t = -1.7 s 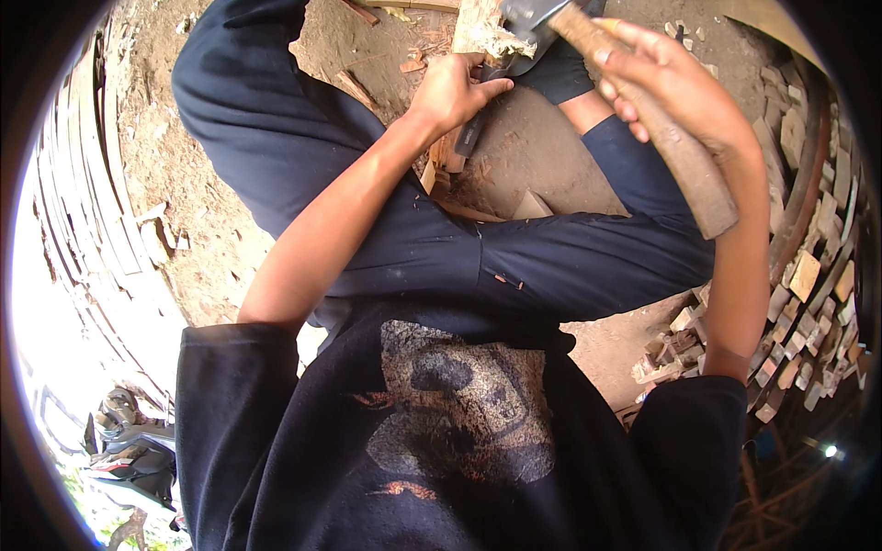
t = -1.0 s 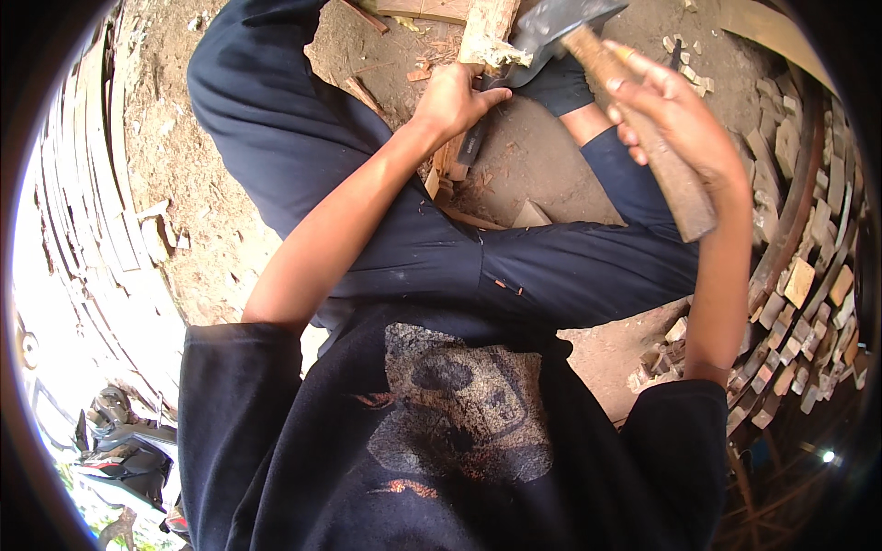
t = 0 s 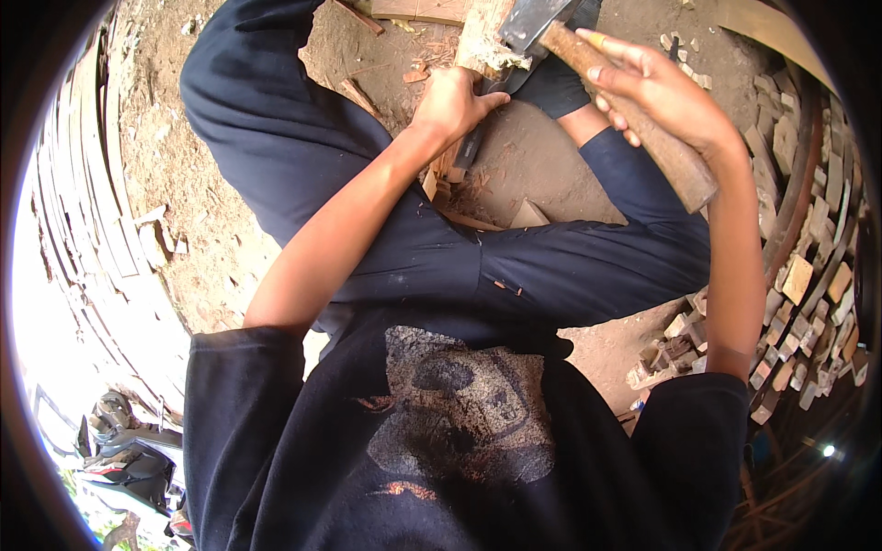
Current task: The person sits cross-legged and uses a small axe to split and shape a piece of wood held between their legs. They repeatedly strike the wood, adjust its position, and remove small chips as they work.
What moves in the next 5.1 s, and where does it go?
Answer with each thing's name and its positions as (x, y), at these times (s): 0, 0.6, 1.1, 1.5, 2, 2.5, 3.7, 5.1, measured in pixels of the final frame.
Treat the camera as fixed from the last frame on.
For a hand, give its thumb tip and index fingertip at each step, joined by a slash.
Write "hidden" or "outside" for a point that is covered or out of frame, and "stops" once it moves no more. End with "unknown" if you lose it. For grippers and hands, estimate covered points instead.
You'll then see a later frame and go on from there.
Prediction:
small axe with wooden handle: (595, 69) (615, 64) (605, 79) (585, 96) (639, 67) (616, 58) (650, 70) (650, 60)
chisel with frayed wooden handle: (478, 110) (480, 112) (477, 114) (475, 125) (468, 100) (472, 106) (469, 104) (477, 88)
left hand: (505, 97)/(477, 97) (505, 99)/(474, 99) (504, 103)/(470, 102) (500, 114)/(470, 115) (496, 86)/(459, 89) (501, 95)/(467, 92) (496, 94)/(464, 93) (503, 77)/(471, 75)
right hand: (590, 74)/(578, 35) (611, 59)/(602, 28) (605, 80)/(589, 49) (578, 98)/(563, 59) (632, 61)/(618, 23) (592, 43)/outside (632, 49)/(610, 18) (616, 26)/outside

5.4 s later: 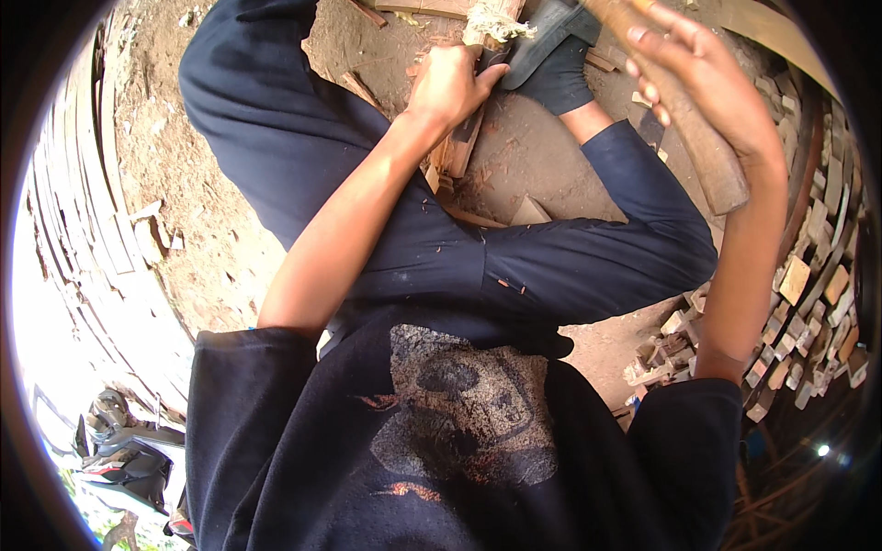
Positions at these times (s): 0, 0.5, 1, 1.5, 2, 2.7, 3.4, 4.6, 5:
small axe with wooden handle: (644, 44) (642, 39) (646, 42) (612, 64) (552, 181) (524, 169) (507, 182) (522, 173) (521, 174)
chisel with frayed wooden handle: (478, 80) (478, 84) (480, 86) (477, 102) (432, 83) outside (495, 6) (486, 26) (504, 51)
left hand: (503, 68)/(472, 68) (503, 71)/(474, 70) (508, 76)/(478, 72) (505, 90)/(476, 86) (462, 97)/(438, 91) (484, 4)/outside (528, 17)/(481, 11) (527, 2)/(514, 12) (537, 33)/(523, 30)
right hand: (621, 35)/(603, 3) (613, 4)/outside (621, 11)/outside (606, 65)/(593, 30) (547, 187)/(555, 155) (519, 181)/(538, 152) (505, 194)/(516, 171) (501, 161)/(501, 162) (501, 162)/(499, 162)

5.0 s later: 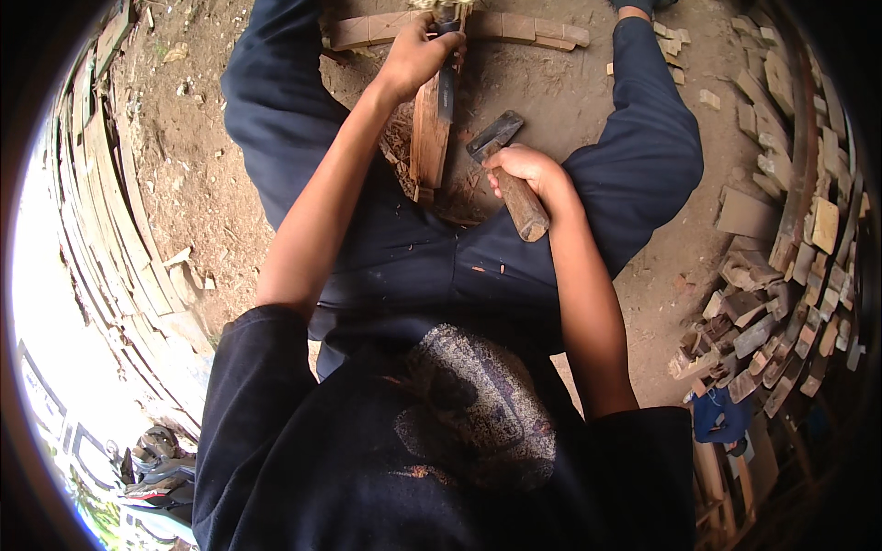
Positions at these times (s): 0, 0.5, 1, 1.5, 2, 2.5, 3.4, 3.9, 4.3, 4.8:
small axe with wooden handle: (507, 174) (506, 171) (519, 170) (615, 16) outside (559, 14) (554, 19) (554, 16) (538, 10) (540, 13)
left hand: (469, 32)/(460, 33) (485, 43)/(463, 25) (461, 33)/(447, 24) (462, 26)/(447, 23) (467, 34)/(447, 28) (470, 40)/(450, 32) (473, 48)/(454, 37) stops
right hand: (484, 165)/(484, 166) (479, 166)/(484, 170) (489, 153)/(494, 161) outside outside outside outside outside (517, 6)/outside outside

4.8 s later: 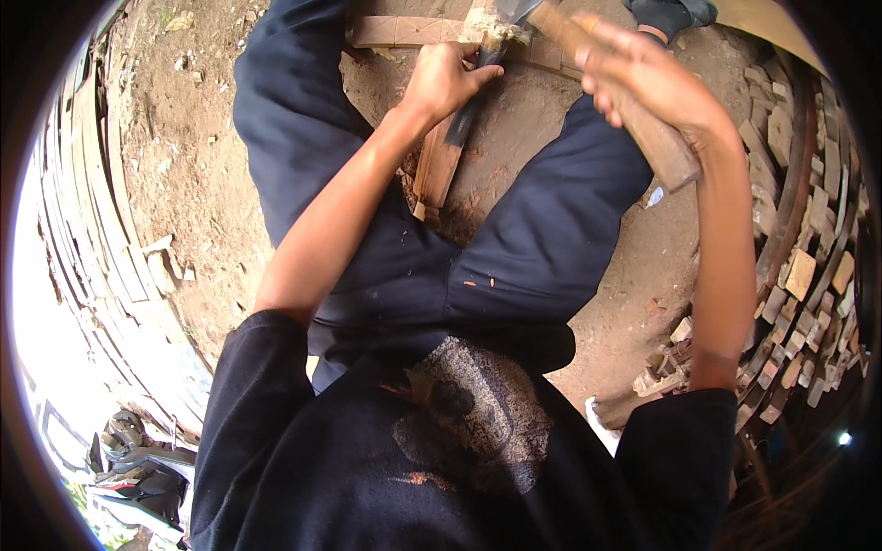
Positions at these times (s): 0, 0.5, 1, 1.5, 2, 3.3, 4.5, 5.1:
small axe with wooden handle: (590, 62) (613, 57) (647, 42) (653, 51) (598, 82) (568, 126) (494, 149) (500, 148)
chisel with frayed wooden handle: (477, 83) (476, 85) (479, 86) (474, 91) (471, 94) (462, 135) (400, 118) (407, 115)
left hand: (499, 73)/(477, 64) (498, 72)/(478, 63) (496, 70)/(480, 61) (498, 76)/(479, 73) (488, 79)/(474, 70) (477, 129)/(464, 107) (430, 141)/(427, 115) (429, 142)/(421, 115)
right hand: (584, 40)/(580, 17) (591, 34)/(589, 3) (612, 5)/outside (629, 13)/outside (595, 65)/(585, 41) (565, 139)/(553, 95) (488, 128)/(483, 131) (489, 130)/(485, 134)

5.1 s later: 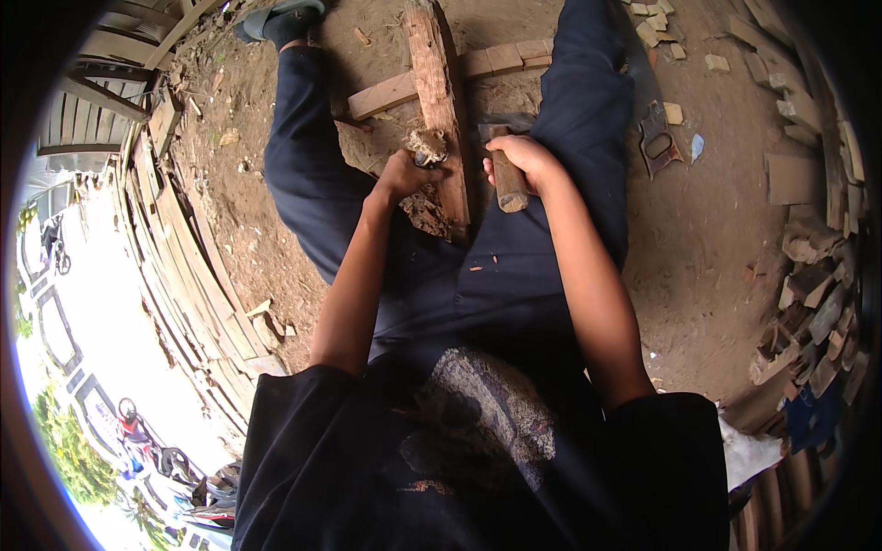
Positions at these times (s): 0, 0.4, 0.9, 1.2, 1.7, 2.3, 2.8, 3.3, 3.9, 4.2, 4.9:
small axe with wooden handle: (504, 157) (507, 157) (523, 156) (526, 162) (524, 160) (519, 162) stops
chisel with frayed wooden handle: (422, 160) (421, 163) (451, 162) (438, 159) (442, 150) (430, 151) stops
left hand: (446, 175)/(435, 156) (447, 176)/(431, 157) (467, 173)/(443, 158) (455, 171)/(441, 158) (464, 154)/(445, 136) (459, 151)/(443, 136) (460, 151)/(453, 146) (453, 154)/(447, 144) (461, 154)/(442, 138) (457, 156)/(440, 140) (453, 154)/(443, 142)

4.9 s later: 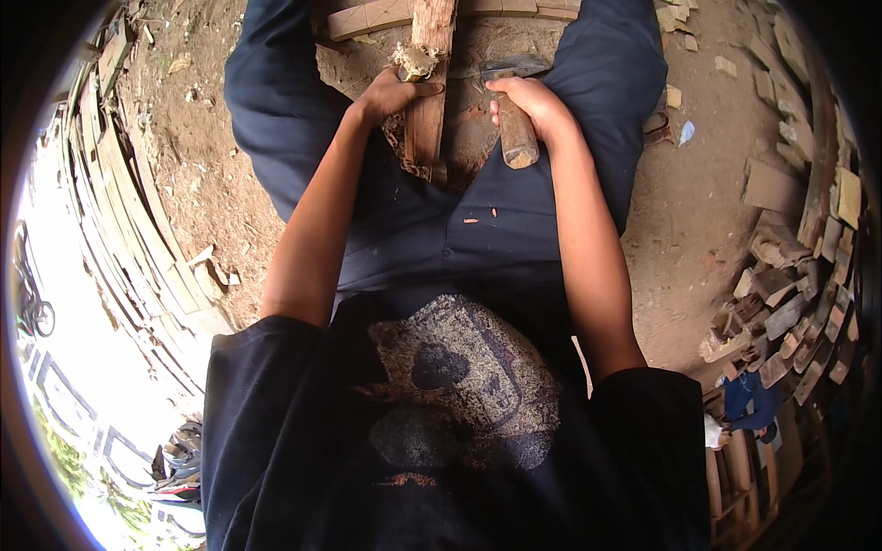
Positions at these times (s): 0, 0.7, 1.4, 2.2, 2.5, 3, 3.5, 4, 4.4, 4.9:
small axe with wooden handle: (511, 110) (511, 106) (517, 106) (537, 111) (594, 37) outside outside outside outside outside
chisel with frayed wooden handle: (405, 83) (408, 81) (348, 72) (411, 32) (436, 30) (424, 38) (424, 42) stops
left hand: (440, 89)/(427, 75) (446, 85)/(428, 75) (370, 37)/(367, 38) outside outside/(441, 2) outside outside/(441, 1) outside outside outside
right hand: (485, 83)/(489, 91) (489, 82)/(488, 87) (491, 83)/(490, 88) (498, 69)/(499, 73) outside/(532, 4) outside outside outside outside outside

